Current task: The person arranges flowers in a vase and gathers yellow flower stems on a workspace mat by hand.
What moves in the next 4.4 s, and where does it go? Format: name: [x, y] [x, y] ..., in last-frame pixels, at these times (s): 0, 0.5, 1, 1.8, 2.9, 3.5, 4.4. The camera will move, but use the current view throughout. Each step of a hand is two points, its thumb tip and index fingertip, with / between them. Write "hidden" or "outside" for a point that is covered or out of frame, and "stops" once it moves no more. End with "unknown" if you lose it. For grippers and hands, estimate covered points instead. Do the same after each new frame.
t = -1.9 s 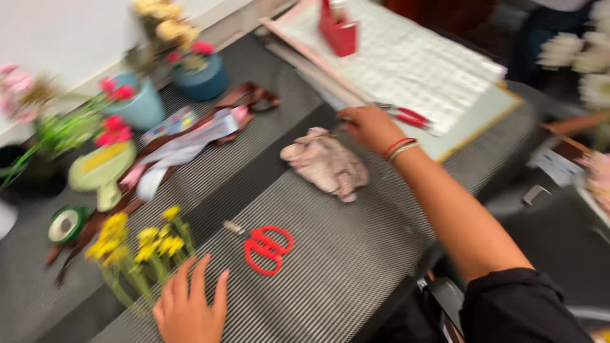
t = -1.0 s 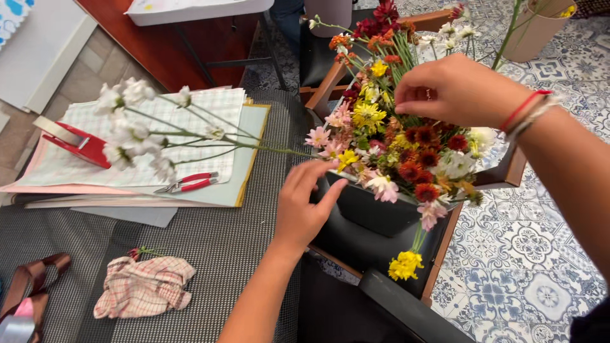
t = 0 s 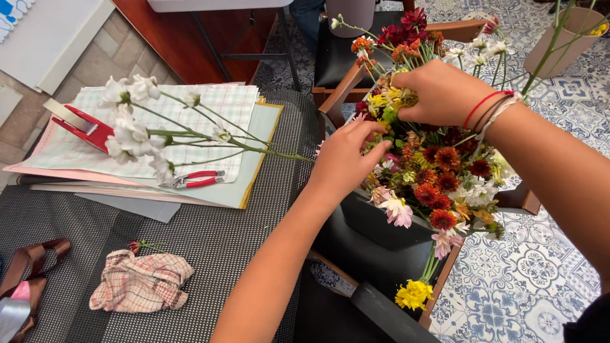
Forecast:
long branched yellow chrysanthemum stem: [389, 100] [396, 90] [376, 79] [377, 80] [370, 67] [355, 58] [406, 40]
left hand: [389, 143]/[385, 133] [397, 116]/[396, 116] [375, 104]/[364, 117] [375, 107]/[374, 110] [373, 98]/[368, 96] [360, 85]/[363, 81] [378, 103]/[378, 101]
right hand: [402, 114]/[407, 97] [402, 109]/[421, 92] [403, 90]/[400, 93] [390, 112]/[411, 105] [391, 107]/[420, 90] [381, 120]/[385, 103] [397, 99]/[408, 94]

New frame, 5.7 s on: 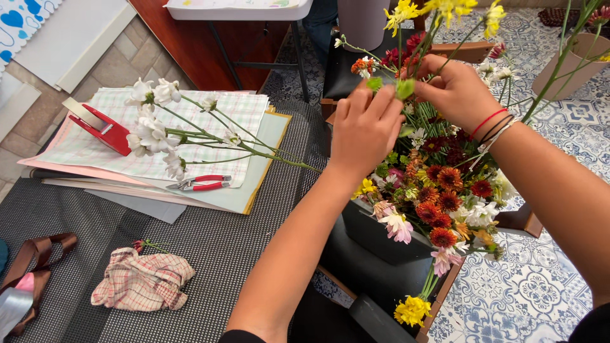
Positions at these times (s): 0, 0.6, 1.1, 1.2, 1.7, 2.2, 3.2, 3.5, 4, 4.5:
long branched yellow chrysanthemum stem: [429, 43] [432, 44] [431, 52] [431, 51] [447, 41] [454, 35] [371, 49] [344, 60] outside outside
left hand: [397, 108]/[400, 101] [391, 119]/[397, 112] [383, 118]/[382, 117] [383, 116]/[382, 116] [379, 123]/[379, 117] [413, 114]/[410, 93] [383, 70]/[376, 79] [351, 80]/[357, 68] outside outside
right hand: [410, 86]/[415, 89] [408, 86]/[423, 87] [400, 110]/[409, 90] [400, 113]/[406, 88] [412, 99]/[420, 81] [417, 73]/[439, 74] [419, 98]/[426, 61] [412, 110]/[410, 74] [142, 317]/[135, 307] outside

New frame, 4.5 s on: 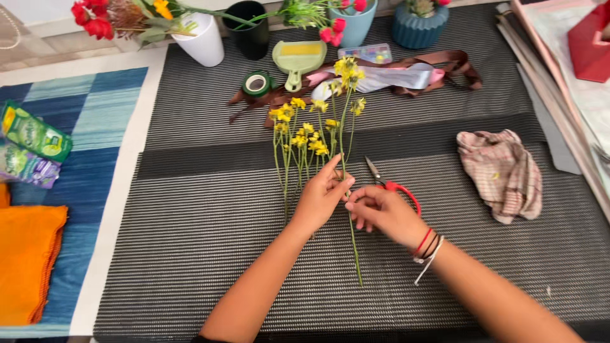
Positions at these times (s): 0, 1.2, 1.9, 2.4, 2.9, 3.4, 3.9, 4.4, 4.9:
long branched yellow chrysanthemum stem: [342, 157] [347, 172] [348, 168] [349, 135] [365, 133] [344, 147] [322, 153] [298, 156] [301, 150]
short yellow flower spray with dense blooms: [284, 148] [309, 150] [308, 155] [312, 156] [314, 156] [279, 161] [315, 166] [319, 163] [319, 163]
left hand: [350, 183]/[340, 155] [337, 200]/[326, 171] [349, 201]/[354, 183] [351, 174]/[368, 161] [342, 173]/[323, 152] [301, 183]/[293, 164] [318, 176]/[316, 177] [303, 174]/[307, 168] [307, 179]/[308, 171]
right hand: [351, 212]/[346, 206] [352, 224]/[350, 210] [358, 218]/[354, 203] [369, 204]/[367, 181] [379, 191]/[369, 187] [356, 204]/[359, 201] [342, 217]/[342, 212] [337, 194]/[344, 182] [339, 195]/[353, 168]

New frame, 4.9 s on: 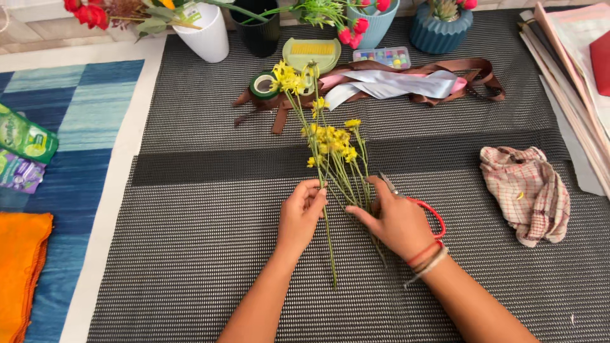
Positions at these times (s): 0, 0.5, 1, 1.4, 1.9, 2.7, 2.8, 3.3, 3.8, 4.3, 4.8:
long branched yellow chrysanthemum stem: [317, 162] [319, 166] [317, 166] [320, 167] [319, 171] [325, 169] [325, 169] [324, 163] [334, 172] [338, 175] [323, 172]
short yellow flower spray with dense blooms: [338, 176] [338, 176] [338, 176] [374, 159] [396, 153] [337, 159] [337, 159] [341, 137] [340, 150] [342, 158] [322, 148]
short yellow flower spray with small blooms: [355, 176] [355, 176] [355, 176] [370, 174] [382, 176] [382, 176] [382, 176] [382, 176] [382, 176] [382, 176] [378, 171]
red-handled scissors: [415, 206] [412, 203] [457, 200] stops
left hand: [323, 194]/[324, 185] [327, 195]/[327, 187] [321, 194]/[320, 183] [325, 196]/[322, 181] [324, 195]/[324, 179] [336, 193]/[330, 171] [337, 195]/[333, 171] [340, 199]/[330, 173] [343, 203]/[336, 176] [337, 204]/[339, 179] [335, 198]/[323, 175]
right hand: [356, 212]/[372, 183] [402, 204]/[408, 182] [355, 221]/[370, 186] [396, 205]/[400, 179] [411, 195]/[418, 181] [359, 214]/[355, 190] [362, 210]/[357, 195] [354, 204]/[351, 188] [354, 203]/[351, 189] [352, 203]/[350, 192] [379, 214]/[402, 191]

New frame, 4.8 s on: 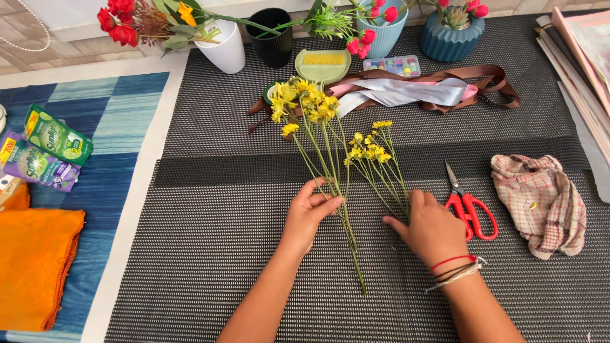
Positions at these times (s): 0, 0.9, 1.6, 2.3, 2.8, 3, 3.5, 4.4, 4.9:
long branched yellow chrysanthemum stem: [329, 176] [344, 176] [350, 177] [358, 177] [365, 177] [369, 177] [377, 178] [368, 181] [365, 180]
short yellow flower spray with dense blooms: [329, 152] [342, 142] [348, 142] [352, 142] [363, 142] [367, 142] [375, 138] [366, 146] [363, 145]
short yellow flower spray with small blooms: [383, 176] [387, 152] [389, 149] [400, 144] [395, 143] [395, 143] [398, 139] [391, 147] [382, 146]
left hand: [340, 201]/[329, 179] [353, 200]/[345, 177] [360, 203]/[351, 175] [365, 215]/[360, 179] [369, 210]/[364, 175] [373, 213]/[368, 176] [378, 218]/[375, 186] [375, 215]/[370, 187] [375, 213]/[361, 177]
right hand: [384, 218]/[408, 196] [372, 200]/[375, 196] [377, 200]/[378, 192] [390, 188]/[389, 176] [384, 190]/[384, 177] [384, 191]/[382, 178] [386, 192]/[384, 178] [390, 195]/[383, 181] [380, 203]/[377, 180]

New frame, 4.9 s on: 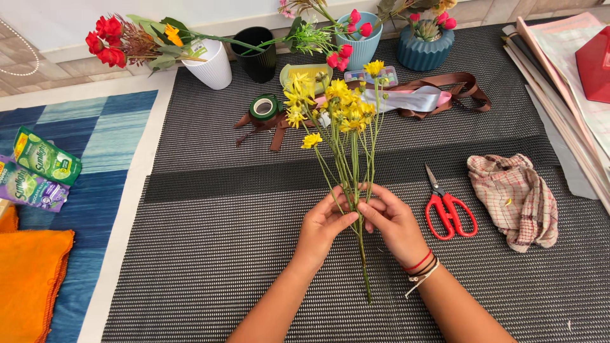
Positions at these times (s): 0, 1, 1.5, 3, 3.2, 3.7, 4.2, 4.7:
long branched yellow chrysanthemum stem: [349, 186] [347, 185] [349, 183] [351, 183] [351, 182] [354, 181] [355, 179] [365, 179]
short yellow flower spray with dense blooms: [345, 152] [345, 152] [349, 153] [351, 152] [351, 151] [352, 150] [354, 148] [363, 146]
short yellow flower spray with small blooms: [362, 152] [363, 152] [366, 153] [368, 152] [369, 152] [370, 151] [370, 149] [376, 147]
left hand: [359, 216]/[345, 183] [357, 217]/[348, 195] [361, 215]/[349, 188] [366, 220]/[352, 194] [365, 220]/[351, 194] [365, 219]/[352, 184] [368, 217]/[351, 183] [375, 211]/[360, 178]
right hand: [364, 207]/[360, 185] [360, 206]/[358, 188] [359, 203]/[355, 187] [362, 206]/[360, 196] [363, 205]/[360, 196] [363, 204]/[361, 197] [366, 205]/[363, 198] [371, 196]/[364, 188]

